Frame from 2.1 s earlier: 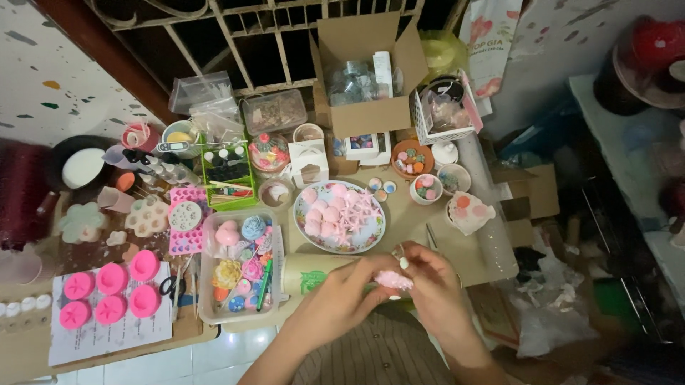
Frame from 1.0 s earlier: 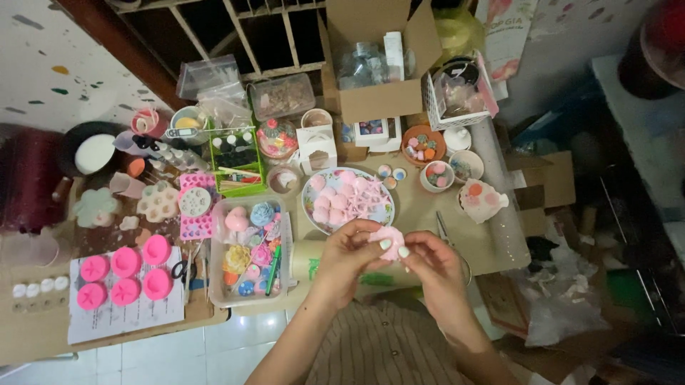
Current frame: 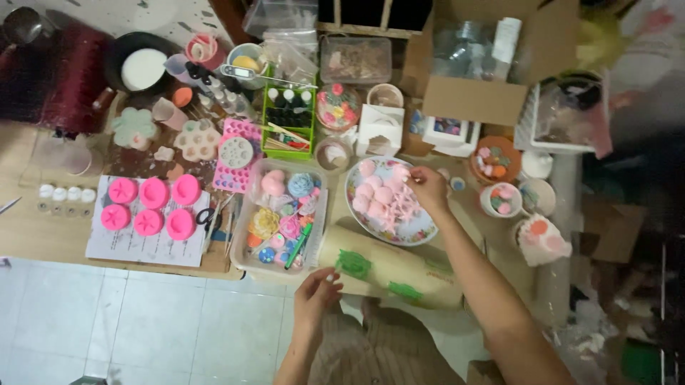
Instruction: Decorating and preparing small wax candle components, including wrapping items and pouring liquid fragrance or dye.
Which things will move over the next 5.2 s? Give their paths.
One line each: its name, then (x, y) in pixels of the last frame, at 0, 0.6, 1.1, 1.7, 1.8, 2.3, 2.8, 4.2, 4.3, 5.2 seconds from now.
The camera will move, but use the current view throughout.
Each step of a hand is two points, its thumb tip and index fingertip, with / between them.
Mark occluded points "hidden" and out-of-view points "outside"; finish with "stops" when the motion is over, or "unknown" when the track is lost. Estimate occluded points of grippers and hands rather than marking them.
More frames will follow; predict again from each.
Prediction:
roll of plastic wrap with green print: (391, 274) (391, 274) (388, 277) (388, 275) (389, 274) (394, 269) (399, 275) (502, 286) (509, 282) hidden
left hand: (328, 279)/(333, 271) (307, 287)/(309, 280) (364, 288)/(369, 249) (365, 290)/(378, 250) (366, 288)/(378, 248) (362, 290)/(379, 247) (345, 292)/(361, 235) (366, 301)/(361, 274) (336, 309)/(328, 287) (204, 301)/(205, 302)
right hand: (406, 179)/(410, 172) (408, 169)/(408, 158) (432, 271)/(430, 258) (418, 302)/(420, 290) (414, 298)/(415, 288) (425, 286)/(425, 275) (433, 274)/(432, 268) (502, 324)/(520, 324) (504, 320)/(523, 316) (455, 232)/(466, 223)

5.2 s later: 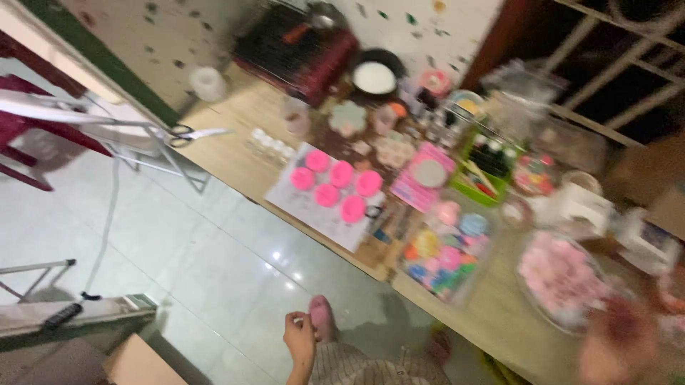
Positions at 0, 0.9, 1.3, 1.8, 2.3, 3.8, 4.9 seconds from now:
thin stirring stick: hidden (321, 160) (256, 164) (252, 171) (252, 167) (247, 175) (244, 174)
left hand: (307, 314)/(304, 315) (211, 271)/(213, 268) (250, 207)/(249, 193) (268, 215)/(262, 189) (266, 216)/(265, 192) (252, 184)/(258, 180) (252, 190)/(259, 191)
right hand: (598, 314)/(614, 310) (328, 156)/(328, 153) (254, 169)/(255, 166) (254, 172)/(258, 166) (254, 168)/(254, 158) (251, 181)/(252, 176) (256, 179)/(260, 175)

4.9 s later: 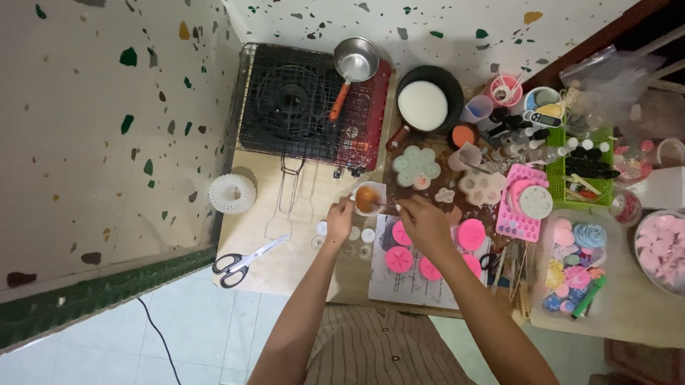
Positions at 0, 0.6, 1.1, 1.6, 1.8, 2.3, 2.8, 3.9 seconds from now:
thin stirring stick: (378, 204) (372, 199) (366, 196) (367, 197) (369, 195) (374, 190) (378, 186) (378, 186)
right hand: (401, 210)/(399, 201) (377, 209)/(372, 198) (371, 205)/(370, 203) (371, 204)/(373, 206) (371, 208)/(372, 207) (367, 208)/(370, 208) (395, 205)/(395, 189) (374, 219)/(374, 210)

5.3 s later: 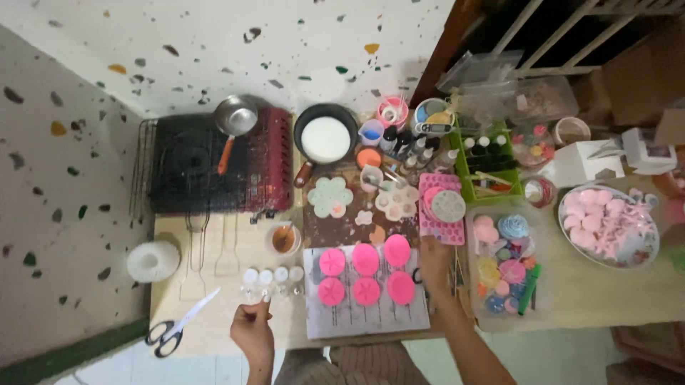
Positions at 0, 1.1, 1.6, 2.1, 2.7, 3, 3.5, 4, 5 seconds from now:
roll of plastic wrap with green print: hidden outside outside outside (658, 342) (669, 333) outside outside outside
left hand: (264, 300)/(264, 312) outside (596, 349)/(605, 358) (654, 322)/(647, 324) (580, 325)/(557, 300) (598, 330)/(569, 296) (610, 339)/(579, 299) (608, 337)/(578, 298) (642, 310)/(644, 309)
right hand: (427, 240)/(426, 246) outside outside outside outside/(683, 317) outside (630, 321)/(613, 306) (616, 311)/(615, 307) outside

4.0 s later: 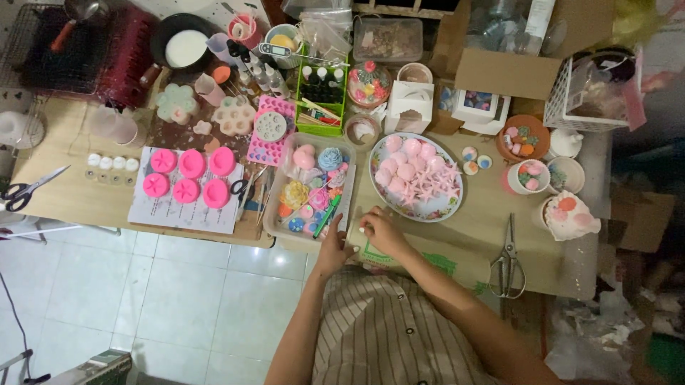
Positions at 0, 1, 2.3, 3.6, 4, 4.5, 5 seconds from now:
roll of plastic wrap with green print: (415, 257) (417, 245) (413, 247) (401, 235) (396, 240) (400, 246) (408, 253)
pink wax shell: (397, 186) (397, 186) (397, 186) (379, 195) (374, 211) (373, 217) (377, 219)
left hand: (353, 251)/(340, 214) (365, 224)/(364, 223) (367, 213)/(364, 216) (372, 204)/(375, 199) (369, 205)/(373, 201) (369, 192)/(368, 190) (369, 206)/(367, 194)
right hand: (365, 229)/(364, 226) (463, 236)/(482, 236) (457, 207)/(456, 212) (382, 198)/(376, 192) (384, 193)/(372, 203) (382, 216)/(375, 207) (377, 230)/(371, 213)

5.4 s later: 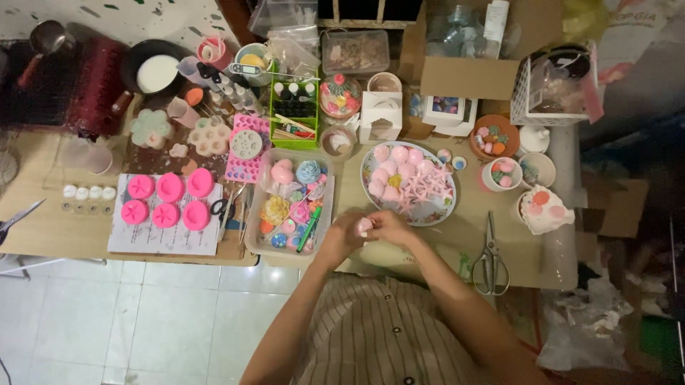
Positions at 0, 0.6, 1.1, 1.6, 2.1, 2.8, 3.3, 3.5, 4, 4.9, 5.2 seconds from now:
all-metal scissors: (490, 253) (490, 253) (495, 271) (420, 276) (393, 250) (404, 240) (381, 236) (389, 238) (496, 265) (538, 273) (538, 273)
pink wax shell: (364, 226) (361, 233) (370, 223) (369, 216) (368, 214) (369, 206) (370, 196) (368, 178) (438, 205) (475, 240) (480, 258)
left hand: (360, 242)/(362, 215) (363, 242)/(360, 225) (368, 228)/(366, 223) (366, 217)/(368, 215) (364, 215)/(366, 212) (367, 208)/(369, 205) (367, 197)/(370, 193) (361, 174)/(365, 172) (412, 197)/(417, 194) (434, 218)/(446, 208) (437, 228)/(456, 221)
right hand: (365, 234)/(362, 225) (456, 237)/(452, 234) (485, 289)/(506, 283) (444, 265)/(406, 294) (410, 242)/(384, 263) (416, 258)/(417, 233) (383, 246)/(391, 234) (392, 259)/(405, 239) (487, 281)/(507, 283) (489, 258)/(453, 246) (468, 265)/(469, 260)

